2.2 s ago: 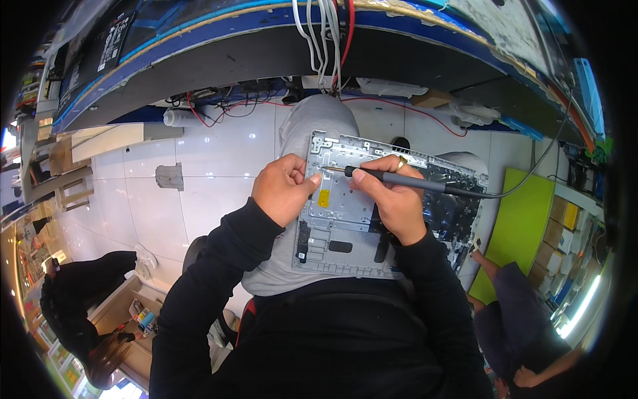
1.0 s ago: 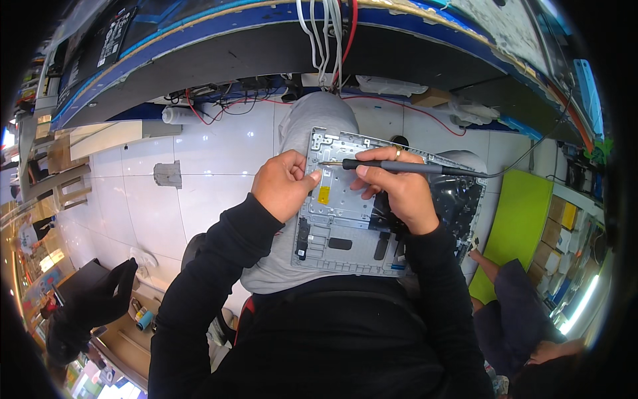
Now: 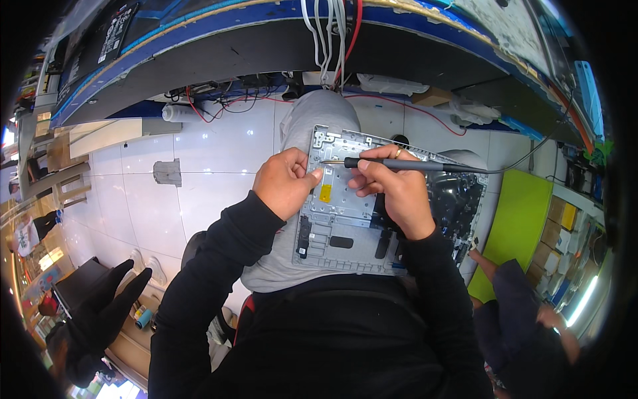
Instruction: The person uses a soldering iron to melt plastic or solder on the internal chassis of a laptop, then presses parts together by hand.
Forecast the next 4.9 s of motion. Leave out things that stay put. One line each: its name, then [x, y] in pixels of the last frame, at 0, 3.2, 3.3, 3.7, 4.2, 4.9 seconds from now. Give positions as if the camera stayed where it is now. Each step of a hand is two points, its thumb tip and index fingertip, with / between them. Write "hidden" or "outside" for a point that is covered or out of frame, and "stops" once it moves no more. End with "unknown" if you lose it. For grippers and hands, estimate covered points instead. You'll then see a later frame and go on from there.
right hand: [364, 163]/[361, 157] [369, 168]/[365, 160] [368, 168]/[364, 161] [365, 167]/[361, 159] [372, 174]/[367, 163] [364, 163]/[361, 159]

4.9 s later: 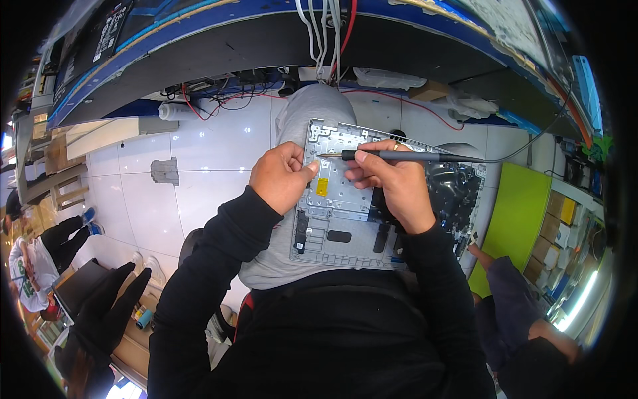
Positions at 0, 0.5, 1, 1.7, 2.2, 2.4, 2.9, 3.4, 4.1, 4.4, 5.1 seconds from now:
gray corded soldering iron: [390, 156] [389, 157] [393, 158] [392, 164] [398, 166] [393, 166] [393, 164] [393, 162] [418, 167] [419, 171] [391, 163]
right hand: [362, 154]/[358, 151] [361, 156]/[357, 152] [364, 156]/[360, 152] [363, 164]/[360, 155] [366, 167]/[362, 157] [361, 164]/[359, 157] [362, 162]/[359, 157] [362, 160]/[360, 154] [384, 160]/[383, 159] [386, 164]/[386, 160] [359, 160]/[359, 157]

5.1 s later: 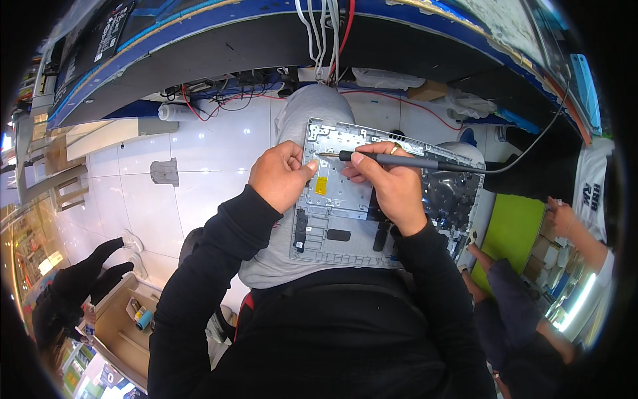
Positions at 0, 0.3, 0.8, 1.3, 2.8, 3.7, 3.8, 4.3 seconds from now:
gray corded soldering iron: [388, 160] [402, 161] [387, 160] [409, 163] [437, 167] [445, 161] [445, 162] [438, 166]
gray laptop keyboard chassis: [380, 198] [380, 198] [381, 198] [381, 200] [388, 200] [398, 195] [398, 195] [392, 199]
right hand: [356, 156]/[355, 154] [370, 156]/[367, 155] [355, 155]/[355, 153] [376, 157]/[375, 156] [407, 155]/[406, 157] [416, 149]/[414, 150] [416, 150]/[414, 151] [411, 155]/[409, 155]

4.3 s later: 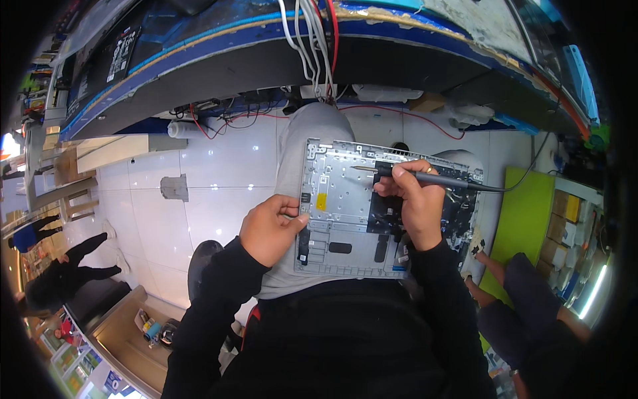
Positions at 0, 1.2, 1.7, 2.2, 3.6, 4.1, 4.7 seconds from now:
gray corded soldering iron: [424, 178] [417, 183] [415, 183] [388, 213] [387, 208] [379, 199] [374, 200]
left hand: [304, 218]/[295, 207] [304, 224]/[301, 214] [302, 222]/[301, 214] [303, 223]/[302, 215] [302, 220]/[299, 213] [308, 207]/[297, 201] [311, 206]/[302, 207]
right hand: [396, 169]/[395, 169] [388, 176]/[388, 176] [387, 176]/[386, 175] [353, 219]/[357, 212] [353, 212]/[357, 206] [347, 201]/[350, 195] [342, 203]/[346, 194]

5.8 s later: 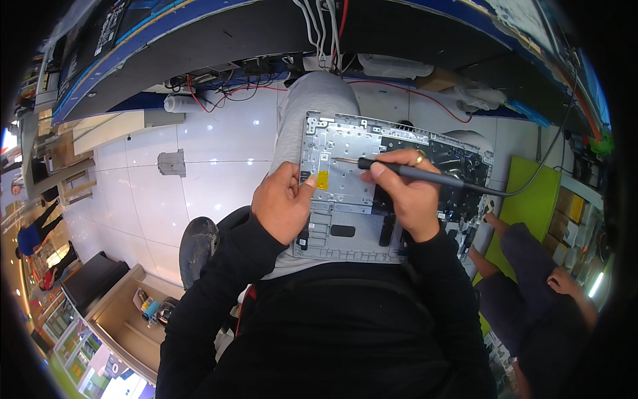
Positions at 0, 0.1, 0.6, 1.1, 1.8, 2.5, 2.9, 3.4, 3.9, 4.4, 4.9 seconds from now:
gray corded soldering iron: [411, 173] [428, 169] [497, 161] [490, 157] [485, 160] [391, 170] [383, 171] [382, 176] [387, 172] [392, 165] [377, 161]
gray laptop keyboard chassis: [387, 193] [389, 193] [401, 194] [402, 190] [400, 194] [394, 191] [391, 192] stops
left hand: [311, 182]/[298, 183] [312, 181]/[301, 181] [316, 182]/[307, 180] [318, 178]/[303, 176] [313, 175]/[301, 157] [311, 178]/[303, 159] [308, 179]/[301, 158] stops
right hand: [370, 171]/[373, 166] [394, 162]/[395, 154] [480, 148]/[474, 139] [470, 146]/[468, 138] [464, 151]/[461, 142] [357, 173]/[359, 165] [351, 175]/[353, 167] [350, 178]/[352, 172] [352, 176]/[354, 169] [344, 169]/[355, 167] [332, 163]/[350, 169]

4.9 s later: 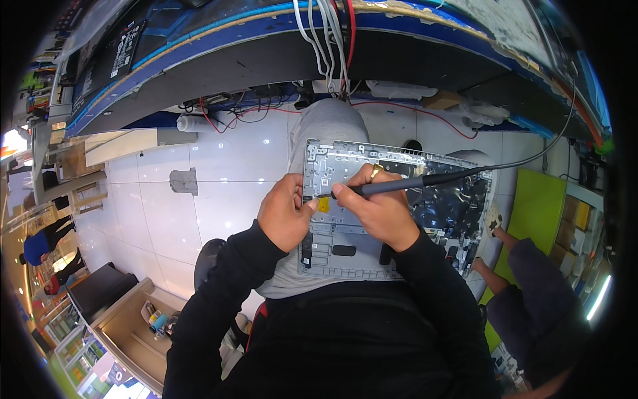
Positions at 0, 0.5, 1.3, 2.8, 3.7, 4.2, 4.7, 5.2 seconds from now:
gray corded soldering iron: [376, 188] [377, 188] [448, 186] [444, 195] [523, 228] [529, 228] [535, 221] [545, 216]
gray laptop keyboard chassis: [389, 214] [390, 216] [394, 214] [394, 216] [414, 216] [429, 224] [437, 220] [455, 219]
left hand: [313, 205]/[305, 186] [313, 205]/[306, 187] [311, 204]/[304, 184] [315, 205]/[305, 186] [339, 203]/[322, 174] [389, 208]/[403, 146] [420, 185]/[424, 146] [469, 179]/[460, 161]
right hand: [335, 190]/[352, 195] [337, 188]/[353, 196] [406, 172]/[416, 182] [408, 183]/[415, 190] [517, 214]/[513, 223] [526, 221]/[521, 227] [531, 214]/[527, 222] [542, 209]/[539, 215]

